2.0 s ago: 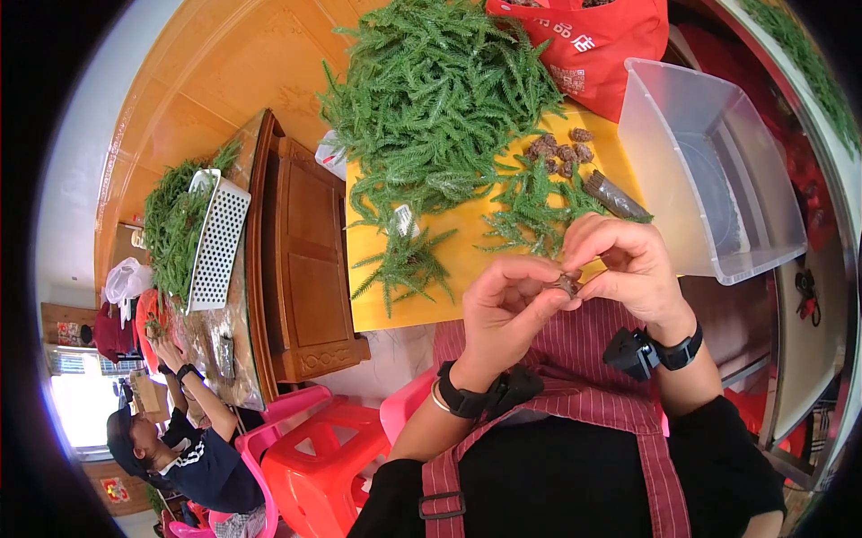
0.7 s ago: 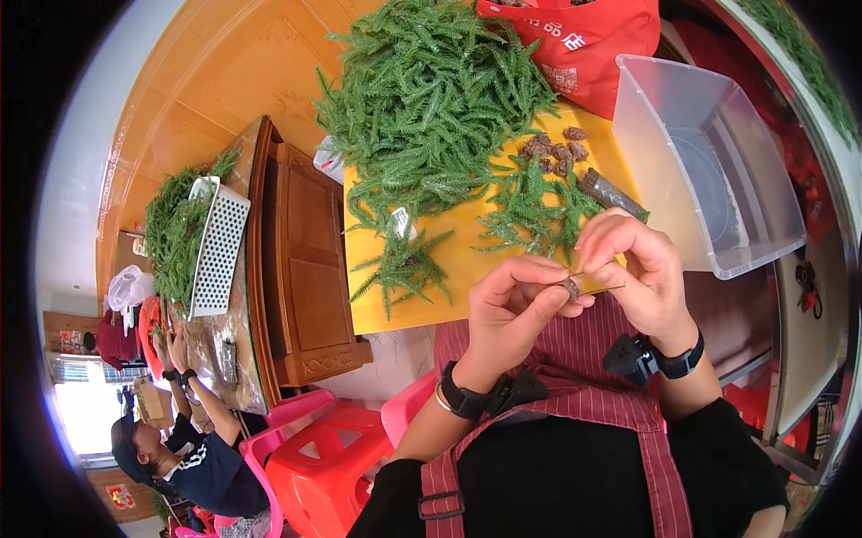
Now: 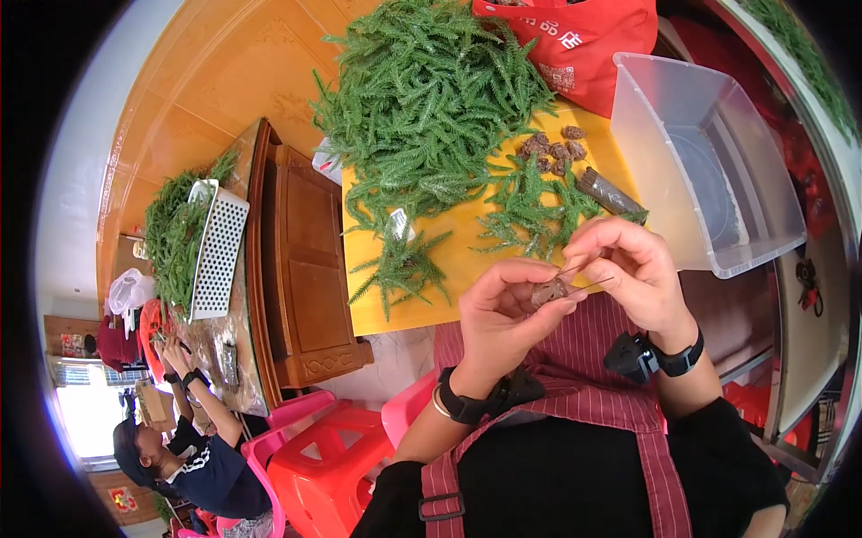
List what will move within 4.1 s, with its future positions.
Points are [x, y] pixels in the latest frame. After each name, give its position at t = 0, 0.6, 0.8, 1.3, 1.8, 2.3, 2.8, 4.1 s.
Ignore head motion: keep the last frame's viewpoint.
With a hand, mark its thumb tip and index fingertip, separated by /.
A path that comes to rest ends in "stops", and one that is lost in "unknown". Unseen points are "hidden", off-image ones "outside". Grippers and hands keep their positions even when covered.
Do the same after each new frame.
left hand: [565, 306]/[547, 273] [563, 304]/[549, 274] [565, 306]/[550, 276] [568, 306]/[557, 274] [570, 305]/[558, 280] [567, 298]/[554, 277] [563, 300]/[551, 268] [554, 271]/[552, 257]
right hand: [588, 273]/[581, 265] [574, 285]/[575, 274] [577, 281]/[576, 272] [583, 294]/[584, 273] [576, 297]/[584, 282] [571, 288]/[582, 277] [574, 282]/[583, 275] [568, 267]/[576, 259]

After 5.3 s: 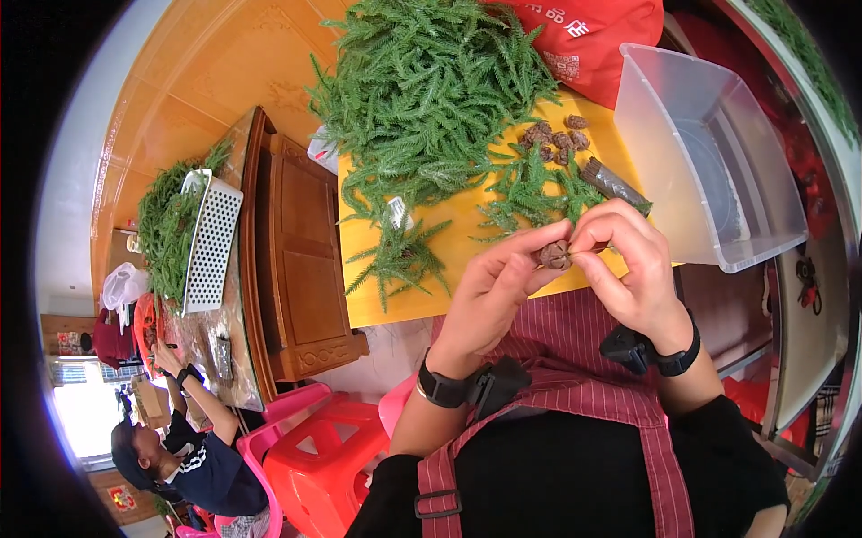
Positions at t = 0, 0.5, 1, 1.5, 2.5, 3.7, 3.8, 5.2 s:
small pine cone with wire: [554, 256] [554, 264] [563, 249] [567, 250] [544, 246] [548, 260] [548, 260] [622, 210]
left hand: [525, 245]/[557, 224] [540, 252]/[560, 242] [558, 258]/[556, 232] [564, 263]/[561, 256] [555, 262]/[530, 243] [560, 275]/[537, 267] [560, 275]/[538, 266] [517, 238]/[503, 214]
right hand: [583, 255]/[587, 247] [579, 265]/[588, 257] [588, 246]/[599, 243] [585, 244]/[594, 242] [560, 234]/[561, 230] [579, 231]/[565, 213] [584, 228]/[566, 213] [637, 182]/[632, 188]

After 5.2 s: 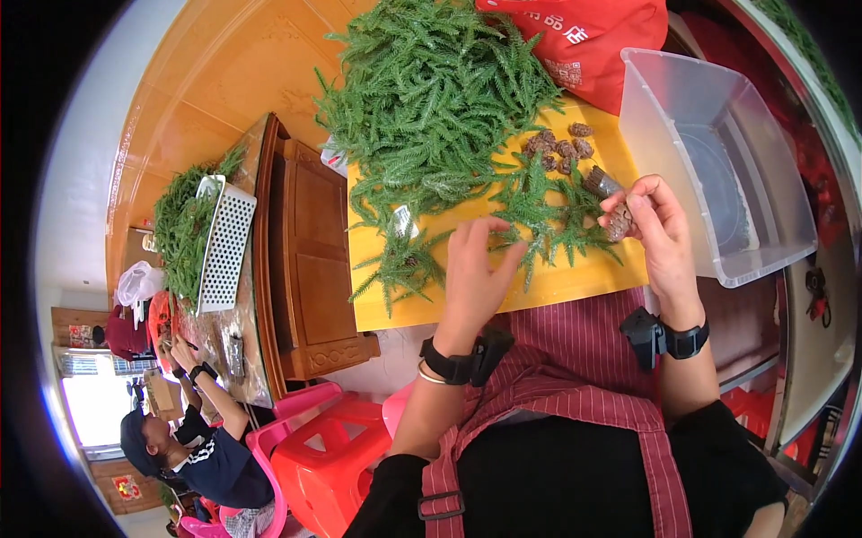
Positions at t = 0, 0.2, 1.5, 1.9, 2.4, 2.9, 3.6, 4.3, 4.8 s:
small pine cone with wire: [618, 222] [614, 223] [626, 232] [618, 231] [621, 206] [593, 274] [581, 277] [574, 276] [602, 239]
green pine sprig: [579, 218] [579, 218] [572, 211] [571, 211] [566, 227] [534, 259] [532, 258] [545, 243] [579, 181]
bundle of dark wires: [606, 187] [606, 187] [606, 187] [603, 187] [614, 170] [611, 188] stops
left hand: [516, 248]/[502, 224] [537, 269]/[525, 231] [557, 228]/[553, 225] [555, 232]/[549, 230] [536, 227]/[536, 230] [482, 234]/[488, 241] [501, 233]/[508, 232] [503, 251]/[540, 226] [529, 266]/[522, 237]
right hand: [634, 193]/[629, 200] [628, 194]/[624, 200] [634, 207]/[631, 210] [622, 206]/[617, 212] [632, 176]/[625, 184] [595, 247]/[598, 254] [584, 252]/[582, 257] [580, 261]/[582, 267] [608, 217]/[610, 222]

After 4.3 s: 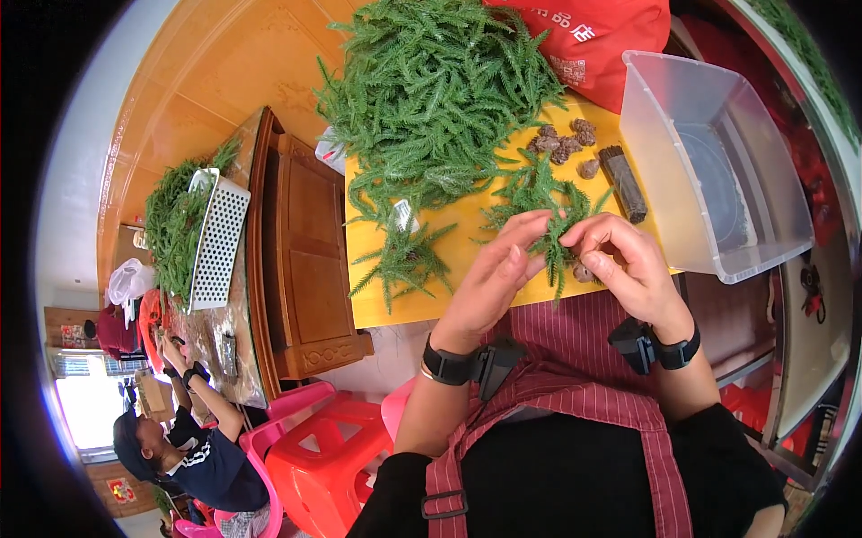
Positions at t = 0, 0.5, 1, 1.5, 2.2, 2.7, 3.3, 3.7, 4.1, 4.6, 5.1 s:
small pine cone with wire: [583, 270] [610, 234] [606, 249] [582, 275] [575, 259] [592, 262] [613, 266] hidden hidden hidden hidden
frosted green pine sprig: [525, 198] [529, 211] [497, 210] [506, 216] [530, 224] [533, 241] [538, 227] [536, 220] [535, 246] [540, 254] [545, 277]
green pine sprig: [559, 235] [589, 175] [570, 148] stops
left hand: [514, 244]/[548, 220] [532, 261]/[525, 232] [477, 217]/[493, 209] [445, 213]/[487, 218] [445, 212]/[514, 227] [530, 249]/[504, 197] [520, 259]/[529, 248] [506, 255]/[512, 249] [506, 248]/[502, 233] [512, 245]/[513, 230] [530, 251]/[526, 233]
right hand: [590, 255]/[591, 261] [616, 212]/[617, 217] [614, 223]/[609, 226] [589, 249]/[582, 255] [582, 238]/[582, 237] [579, 260]/[585, 254] [626, 243]/[622, 248] [559, 255]/[567, 248] [557, 233]/[554, 217] [573, 226]/[556, 210] [570, 257]/[552, 251]

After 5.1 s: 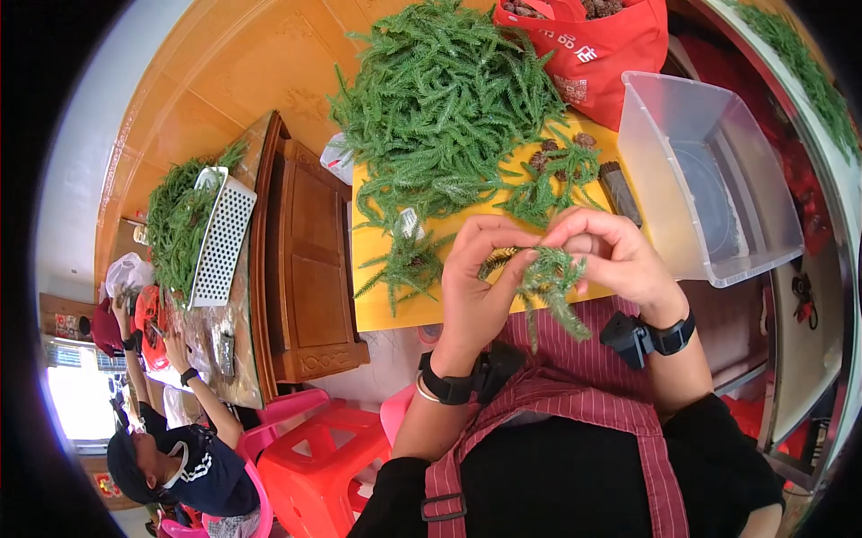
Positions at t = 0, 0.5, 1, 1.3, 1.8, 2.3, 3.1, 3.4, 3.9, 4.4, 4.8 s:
frosted green pine sprig: [550, 276] [548, 269] [544, 253] [546, 255] [542, 252] [543, 254] [542, 259] [542, 255] [541, 256] [537, 256] [544, 261]
left hand: [534, 256]/[530, 239] [547, 280]/[525, 244] [528, 255]/[517, 226] [531, 261]/[521, 236] [525, 260]/[516, 241] [534, 264]/[516, 225] [531, 257]/[528, 226] [531, 256]/[525, 226] [527, 255]/[527, 230] [522, 251]/[522, 230] [529, 257]/[529, 240]
right hand: [571, 260]/[554, 255] [568, 256]/[573, 241] [562, 253]/[570, 236] [569, 246]/[575, 233] [574, 249]/[577, 238] [570, 252]/[576, 239] [569, 258]/[575, 247] [558, 259]/[565, 238] [566, 252]/[565, 239] [553, 264]/[556, 241] [558, 259]/[562, 242]

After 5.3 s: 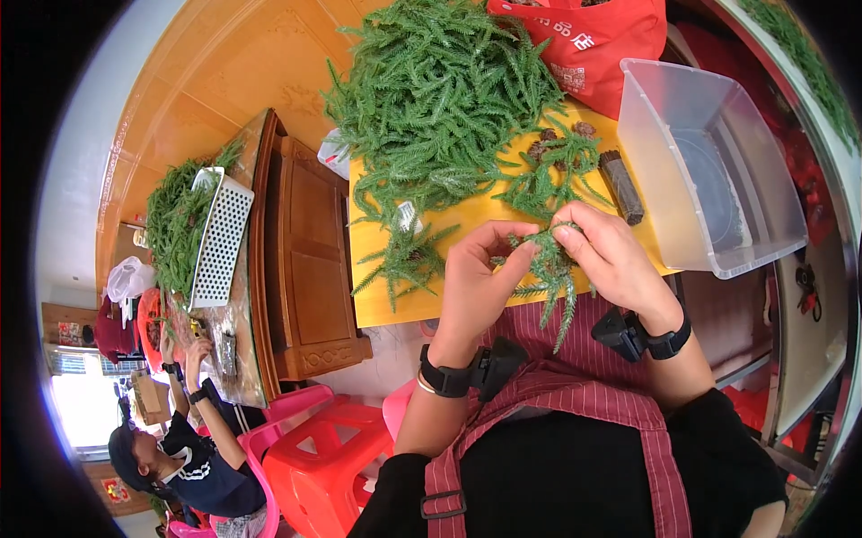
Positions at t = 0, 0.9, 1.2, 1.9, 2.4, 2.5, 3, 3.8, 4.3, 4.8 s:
frosted green pine sprig: [550, 261] [554, 255] [555, 254] [571, 260] [580, 264] [579, 264] [553, 252] [554, 256] [548, 253] [552, 265]
left hand: [531, 247]/[533, 230] [544, 256]/[535, 230] [547, 260]/[535, 232] [568, 283]/[561, 252] [552, 255]/[548, 225] [550, 257]/[548, 228] [559, 267]/[537, 239] [530, 244]/[527, 237] [545, 255]/[532, 235] [543, 254]/[528, 235]
right hand: [563, 231]/[565, 232] [560, 252]/[563, 234] [561, 250]/[563, 240] [581, 246]/[586, 227] [611, 236]/[597, 229] [604, 239]/[595, 231] [564, 251]/[574, 240] [570, 239]/[561, 229] [563, 248]/[555, 230] [560, 241]/[562, 231]

